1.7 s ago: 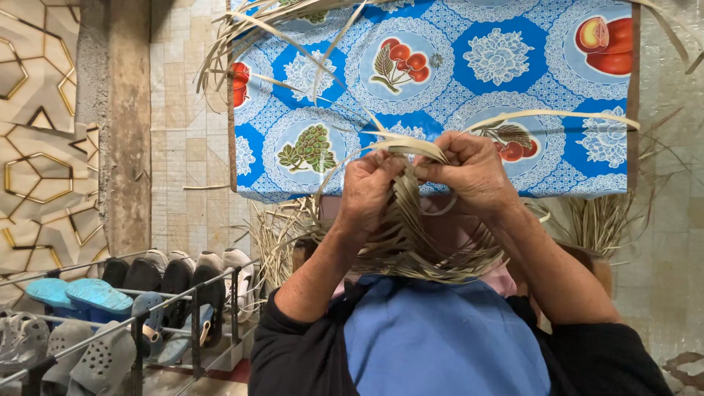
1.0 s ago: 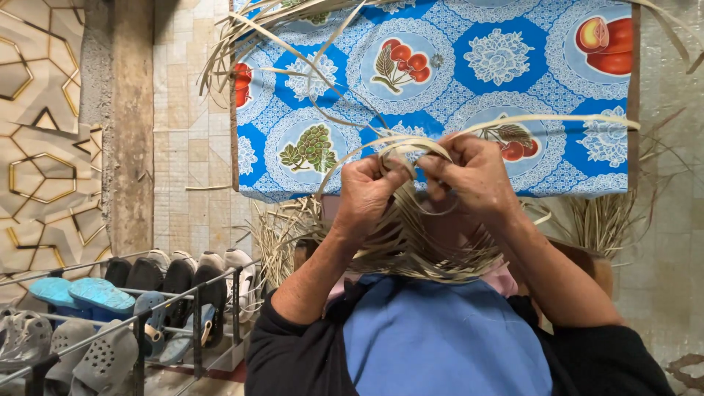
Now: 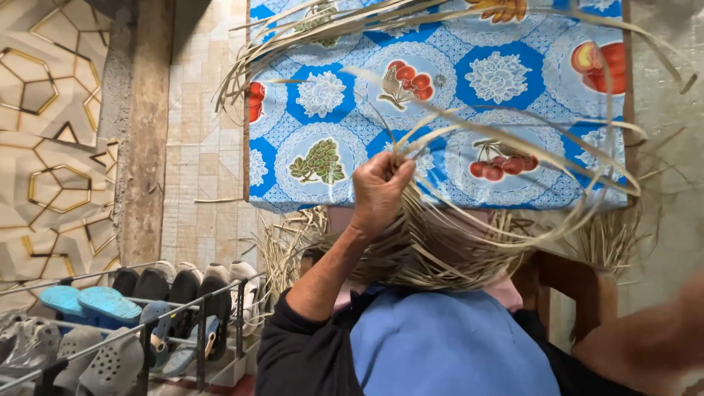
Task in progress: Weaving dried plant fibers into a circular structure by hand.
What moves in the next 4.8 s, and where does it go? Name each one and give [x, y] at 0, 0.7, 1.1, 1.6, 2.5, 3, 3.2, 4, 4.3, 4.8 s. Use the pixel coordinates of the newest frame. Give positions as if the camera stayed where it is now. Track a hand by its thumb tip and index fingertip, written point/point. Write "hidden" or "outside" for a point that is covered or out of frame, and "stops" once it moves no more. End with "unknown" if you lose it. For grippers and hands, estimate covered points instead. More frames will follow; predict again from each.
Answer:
left hand: [413, 164]/[408, 171] [407, 165]/[411, 177] [391, 143]/[396, 154] [340, 109]/[303, 89] [447, 145]/[442, 146] [417, 163]/[416, 170] [420, 180]/[415, 173] [424, 179]/[411, 173] [421, 149]/[415, 149] [420, 173]/[420, 176]

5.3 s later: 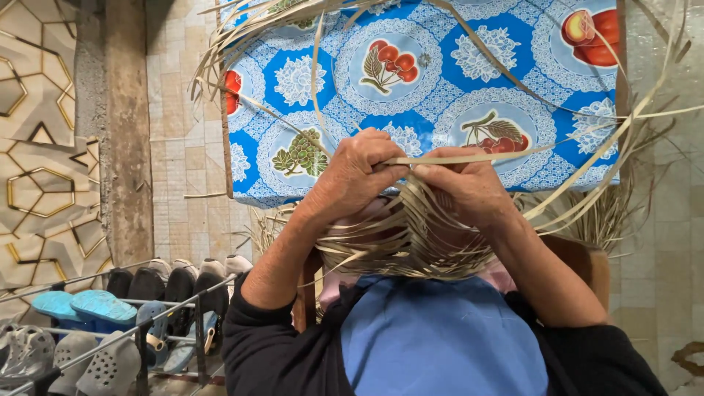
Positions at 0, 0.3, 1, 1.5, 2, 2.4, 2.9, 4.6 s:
woven dried fiber braid with loose fringe: [411, 225] [417, 226] [408, 232] [409, 231] [392, 260] [390, 234] [393, 205] [396, 206]
left hand: [410, 165]/[406, 170] [361, 109]/[369, 118] [339, 108]/[340, 118] [353, 165]/[362, 178] [376, 175]/[371, 182] [381, 146]/[374, 146] [380, 129]/[378, 130] [353, 159]/[352, 150]
right hand: [418, 170]/[416, 170] [427, 165]/[428, 163] [409, 174]/[412, 171] [412, 157]/[416, 157] [383, 186]/[385, 189] [408, 192]/[413, 203] [487, 92]/[486, 92] outside

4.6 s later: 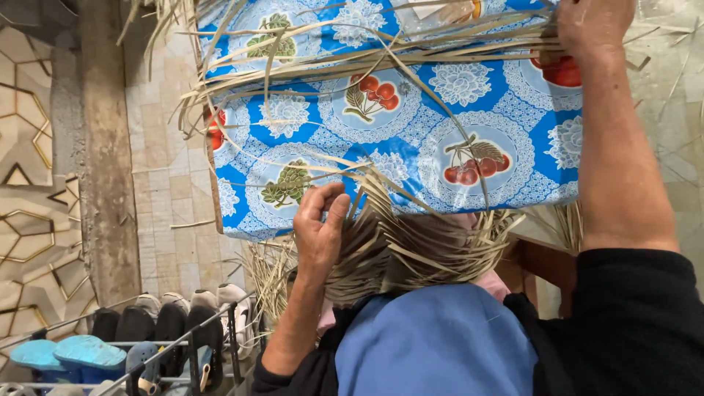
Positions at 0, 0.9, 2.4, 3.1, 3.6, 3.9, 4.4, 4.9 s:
single long dried fiber strip: hidden hidden [357, 169] [336, 178] [379, 144] [379, 211] [394, 183] [386, 130]
left hand: [345, 198]/[343, 187] [353, 197]/[354, 190] [399, 188]/[394, 185] [405, 201]/[406, 196] [228, 191]/[251, 184] [381, 277]/[382, 266] [388, 211]/[388, 213] [342, 194]/[346, 200]

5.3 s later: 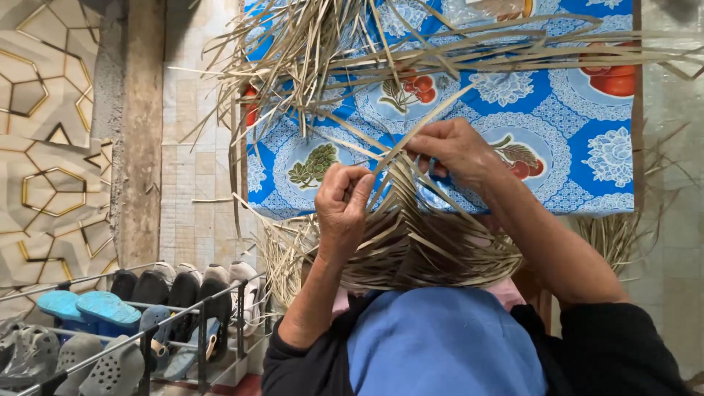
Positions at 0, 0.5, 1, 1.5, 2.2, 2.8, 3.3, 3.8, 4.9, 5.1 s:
woven dried fiber braid with loose fringe: [407, 228] [404, 237] [408, 241] [410, 243] [411, 241] [410, 242] [410, 240] [410, 244] [414, 251] [409, 250]
single long dried fiber strip: [416, 130] [421, 147] [436, 156] [446, 154] [450, 153] [467, 155] [479, 154] [467, 156] [473, 128] [470, 132]
left hand: [371, 174]/[372, 176] [390, 186]/[389, 189] [405, 188]/[401, 192] [403, 190]/[394, 203] [407, 192]/[402, 197] stops
right hand: [410, 142]/[409, 153] [410, 166]/[412, 173] [414, 177]/[417, 182] [418, 179]/[413, 182] [416, 185]/[415, 179] [416, 190]/[417, 183] [415, 186]/[418, 179] [435, 212]/[425, 201] [413, 172]/[413, 168] [407, 172]/[404, 176]

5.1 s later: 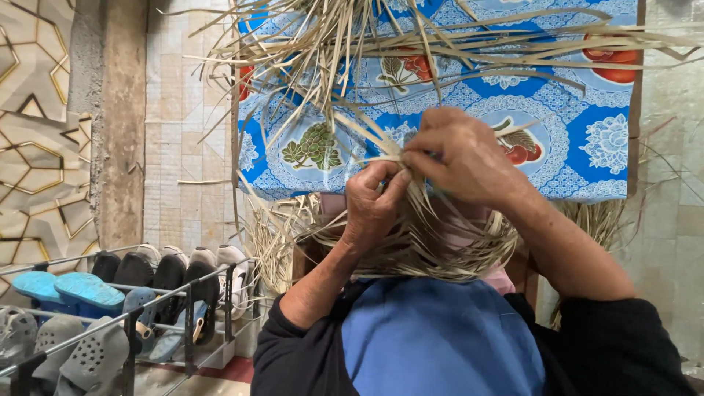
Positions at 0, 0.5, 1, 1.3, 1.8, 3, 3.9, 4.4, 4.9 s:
single long dried fiber strip: [474, 110] [465, 120] [457, 129] [452, 134] [455, 138] [459, 122] [456, 132] [476, 123] [467, 123]
left hand: [408, 171]/[401, 178] [405, 169]/[403, 178] [401, 167]/[399, 179] [407, 168]/[412, 169] [400, 163]/[401, 165] [404, 171]/[404, 169] [398, 139]/[399, 138] [372, 113]/[371, 130] [411, 174]/[405, 167]
right hand: [407, 149]/[405, 153] [404, 157]/[404, 158] [401, 170]/[403, 165] [407, 182]/[403, 182] [451, 165]/[450, 162] [415, 159]/[415, 153] [415, 166]/[417, 165] [417, 157]/[428, 172] [416, 155]/[424, 170]

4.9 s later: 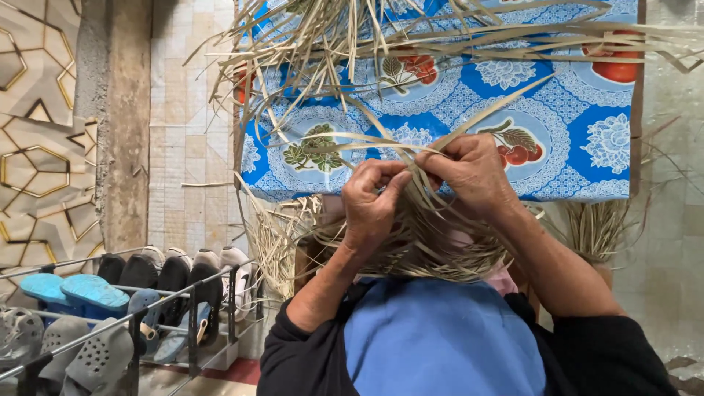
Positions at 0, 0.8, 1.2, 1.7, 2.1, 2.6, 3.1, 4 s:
single long dried fiber strip: [468, 124] [469, 123] [467, 126] [459, 121] [466, 133] [461, 124] [478, 126] [457, 107]
left hand: [412, 175]/[406, 168] [408, 160]/[405, 170] [411, 154]/[413, 163] [406, 165]/[406, 168] [407, 170]/[404, 167] [403, 161]/[395, 165] [399, 164]/[399, 165] [413, 164]/[409, 169]
right hand: [417, 156]/[425, 171] [421, 159]/[424, 170] [420, 156]/[423, 166] [432, 183]/[430, 178] [420, 184]/[424, 180] [419, 183]/[420, 178] [408, 174]/[399, 178] [428, 189]/[406, 184]

